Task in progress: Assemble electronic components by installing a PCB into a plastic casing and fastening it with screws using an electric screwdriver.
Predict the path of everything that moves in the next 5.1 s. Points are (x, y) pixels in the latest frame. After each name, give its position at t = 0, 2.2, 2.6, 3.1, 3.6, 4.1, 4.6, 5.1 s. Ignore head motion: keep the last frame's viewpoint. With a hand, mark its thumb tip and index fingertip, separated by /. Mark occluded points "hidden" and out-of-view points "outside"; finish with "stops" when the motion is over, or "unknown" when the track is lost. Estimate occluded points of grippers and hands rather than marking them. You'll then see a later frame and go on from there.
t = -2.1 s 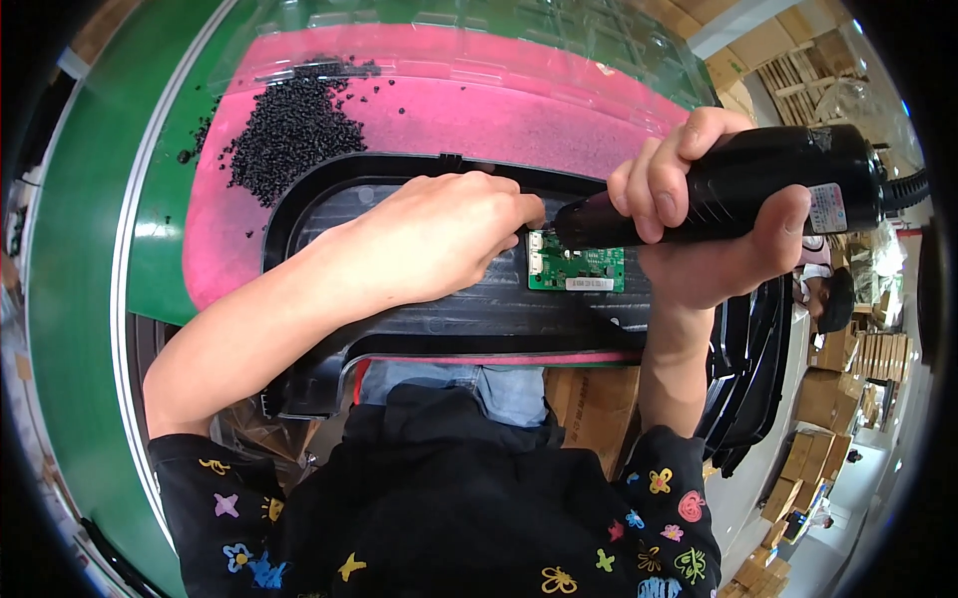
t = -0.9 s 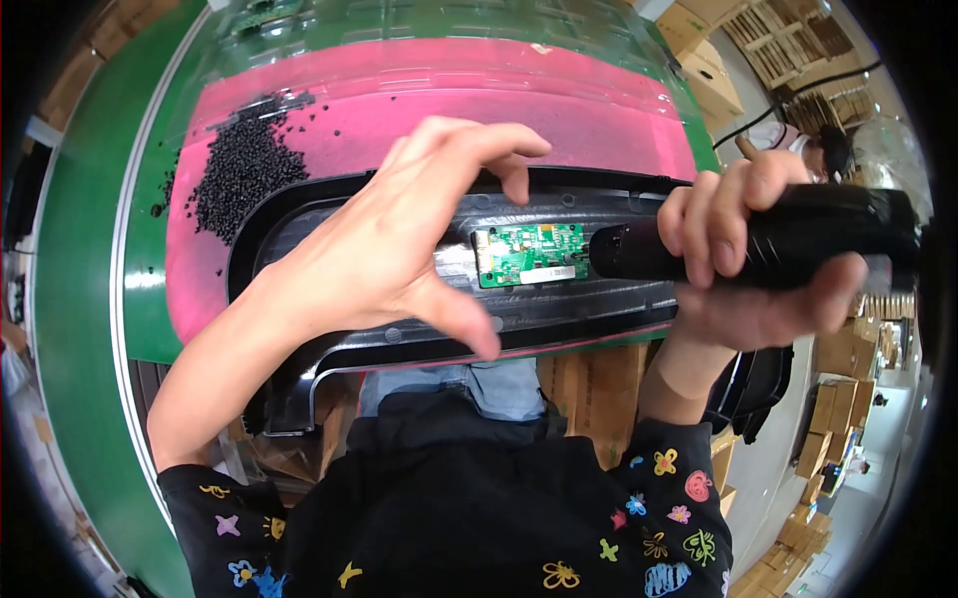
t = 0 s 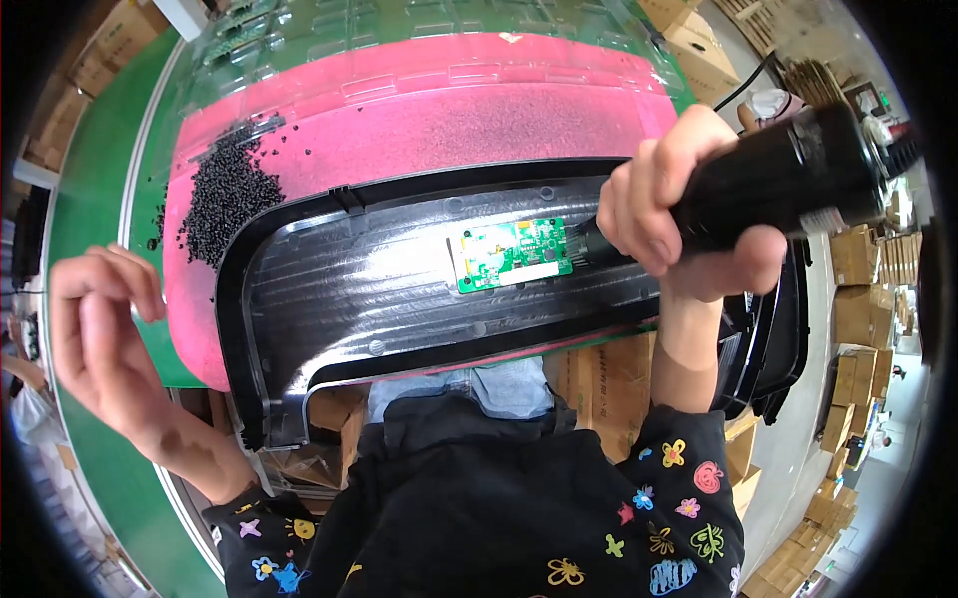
black electric screwdriver: (748, 187) hidden (591, 88) stops
black plastic casing: hidden (617, 144) (500, 223) (462, 255) stops
green circuit board: hidden hidden (234, 43) (234, 43) (234, 43) (236, 46) (260, 37) (275, 172)
right hand: (815, 271)/(666, 181) (691, 279)/(704, 283) (569, 310)/(581, 291) (311, 67)/(300, 37) (254, 70)/(261, 31) (247, 77)/(255, 43) (246, 74)/(263, 44) (444, 161)/(360, 136)

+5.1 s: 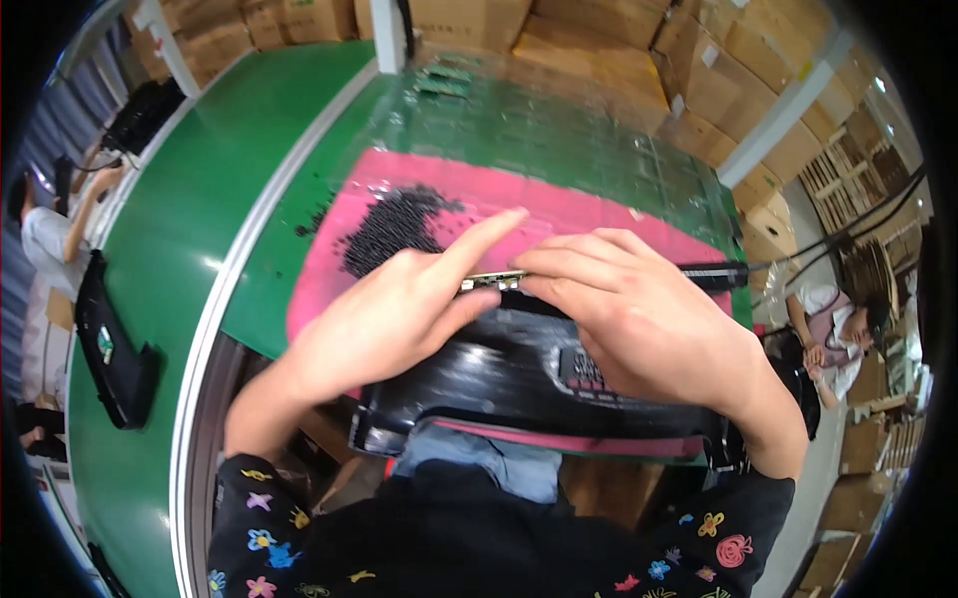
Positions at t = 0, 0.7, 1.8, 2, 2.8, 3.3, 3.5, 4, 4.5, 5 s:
black electric screwdriver: (704, 277) (704, 277) (704, 277) (704, 277) (668, 223) (700, 300) (692, 306) (703, 333) (690, 335) (686, 337)
green circuit board: (497, 280) (653, 326) (594, 369) (593, 369) (592, 360) (587, 354) stops
left hand: (482, 299)/(501, 203) (612, 322)/(645, 296) (541, 391)/(566, 343) (540, 392)/(566, 341) (558, 362)/(563, 328) (582, 346)/(591, 351) (575, 367)/(583, 364) (567, 336)/(572, 330) (567, 365)/(571, 342) (566, 363)/(572, 342)
right hand: (590, 317)/(544, 275) (668, 367)/(709, 304) (622, 401)/(636, 355) (622, 403)/(635, 352) (690, 197)/(703, 189) (819, 290)/(756, 243) (811, 329)/(747, 279) (806, 409)/(772, 333) (793, 424)/(769, 350) (778, 434)/(757, 355)

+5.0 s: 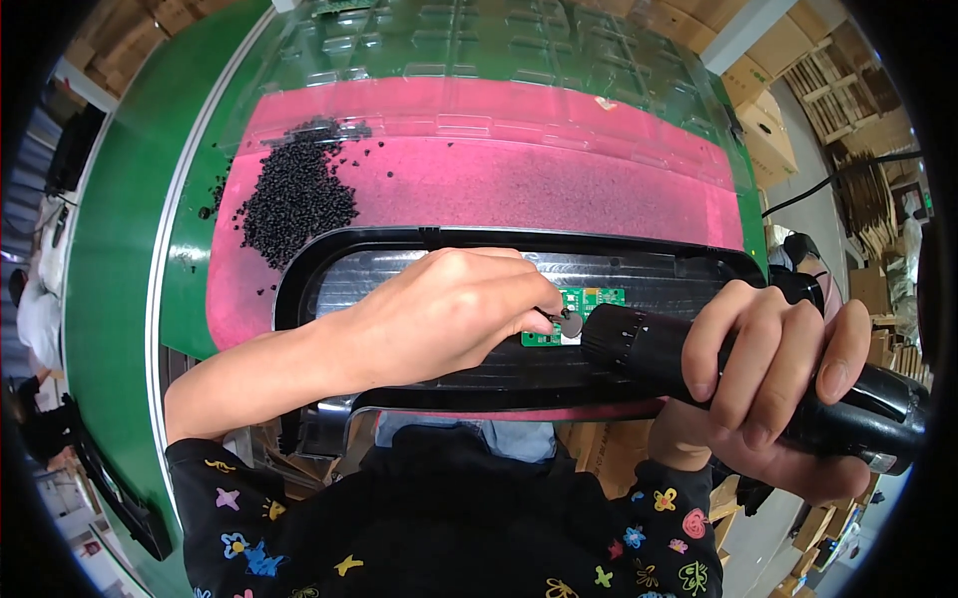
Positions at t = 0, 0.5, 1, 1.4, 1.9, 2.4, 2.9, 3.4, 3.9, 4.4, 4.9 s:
black electric screwdriver: (748, 377) (783, 305) (769, 273) (766, 257) (739, 356) (732, 283) (721, 238) (737, 299) (733, 325) (718, 322) (715, 325)
left hand: (543, 334)/(547, 305) (530, 326)/(518, 302) (527, 338)/(515, 324) (520, 334)/(525, 314) (544, 341)/(537, 312) (527, 270)/(505, 256) (515, 266)/(507, 245) (513, 304)/(518, 281) (523, 311)/(534, 285) (520, 325)/(525, 305) (519, 285)/(519, 268)
right hand: (835, 501)/(834, 373) (859, 364)/(794, 253) (844, 287)/(757, 226) (819, 272)/(727, 203) (877, 465)/(867, 342) (813, 401)/(703, 229) (725, 250)/(632, 198) (886, 369)/(792, 233) (883, 395)/(805, 262) (855, 416)/(758, 256) (782, 466)/(679, 286)

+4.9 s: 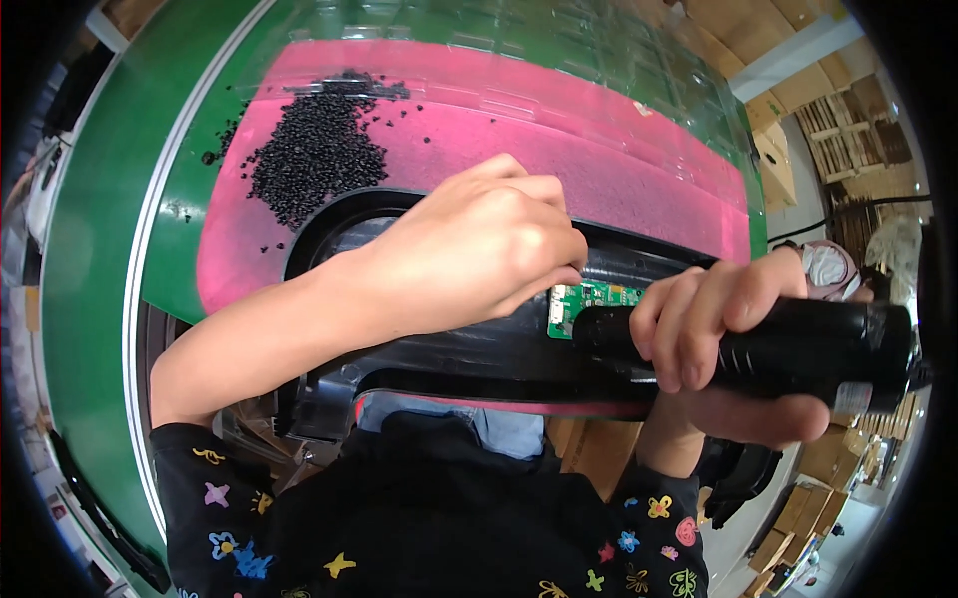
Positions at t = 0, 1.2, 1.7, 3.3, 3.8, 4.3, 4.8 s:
black electric screwdriver: (741, 344) (760, 393) (778, 347) (696, 187) stops
black plastic casing: (509, 326) (509, 326) (509, 326) (467, 343) (41, 158) hidden (47, 327)
black plastic casing: hidden hidden hidden hidden hidden (664, 454) (726, 405)
green circuit board: (590, 306) (590, 306) (590, 306) (560, 371) (228, 364) (90, 337) (45, 323)
left hand: (559, 280)/(562, 263) (563, 324)/(574, 302) (554, 371)/(592, 233) (371, 382)/(394, 360) (51, 373)/(47, 333) (55, 280)/(62, 263) (268, 257)/(277, 234)
right hand: (817, 467)/(750, 306) (821, 549)/(852, 405) (841, 405)/(794, 308) unknown

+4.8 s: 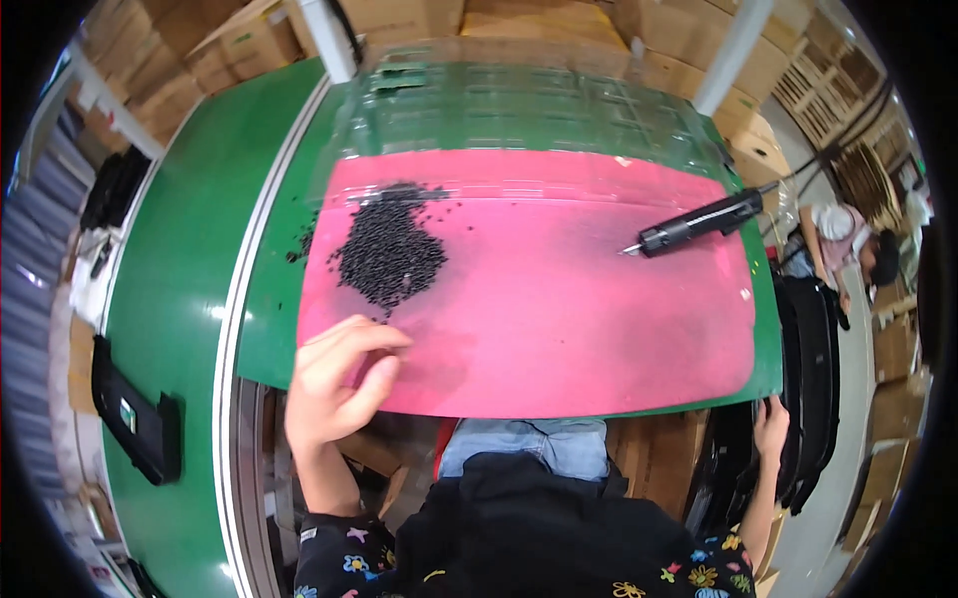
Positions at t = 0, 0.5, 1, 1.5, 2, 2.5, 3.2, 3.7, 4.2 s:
black plastic casing: (778, 389) (772, 285) (549, 330) stops
green circuit board: (398, 81) (398, 81) (398, 81) (405, 78) (453, 292) (599, 278) (583, 339) (586, 337) (587, 348)
left hand: (392, 357)/(400, 340) (417, 360)/(418, 327) (413, 390)/(406, 399) (401, 398)/(402, 404) (436, 312)/(416, 224) (563, 276)/(582, 238) (532, 368)/(546, 316) (529, 365)/(545, 312) (530, 375)/(546, 325)
right hand: (764, 401)/(766, 391) (791, 395)/(797, 402) (483, 172)/(478, 138) (388, 110)/(404, 84) (544, 298)/(491, 274) (655, 319)/(676, 245) (627, 372)/(629, 315) (627, 372)/(633, 314) (628, 383)/(633, 326)

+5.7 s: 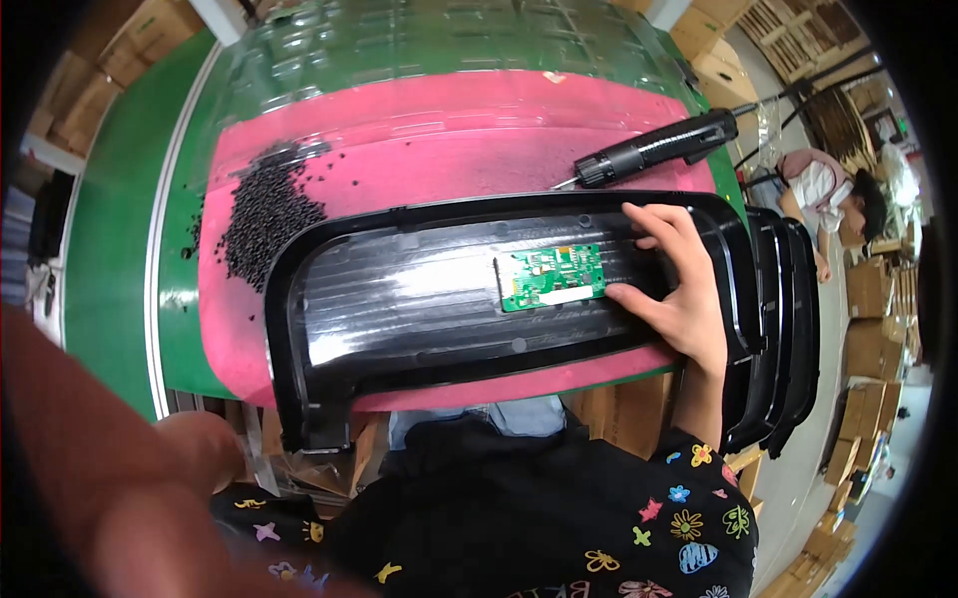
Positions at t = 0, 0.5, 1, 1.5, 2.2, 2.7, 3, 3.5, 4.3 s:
black electric screwdriver: (656, 148) (656, 148) (656, 131) (679, 86) (835, 412) (776, 448) (773, 462) (795, 421) (746, 220)
bunch of small black screws: hidden hidden hidden hidden (601, 302) (575, 296) (574, 300) (575, 301) hidden
left hand: (126, 417)/(65, 411) (94, 462)/(63, 457) (224, 248)/(210, 195) (240, 223)/(241, 204) (531, 267)/(560, 248) (535, 300)/(554, 281) (529, 300)/(552, 284) (534, 288)/(550, 270) (506, 308)/(506, 294)
right hand: (615, 292)/(627, 211) (702, 244)/(728, 175) (707, 105)/(720, 78) (758, 33)/(694, 4) unknown

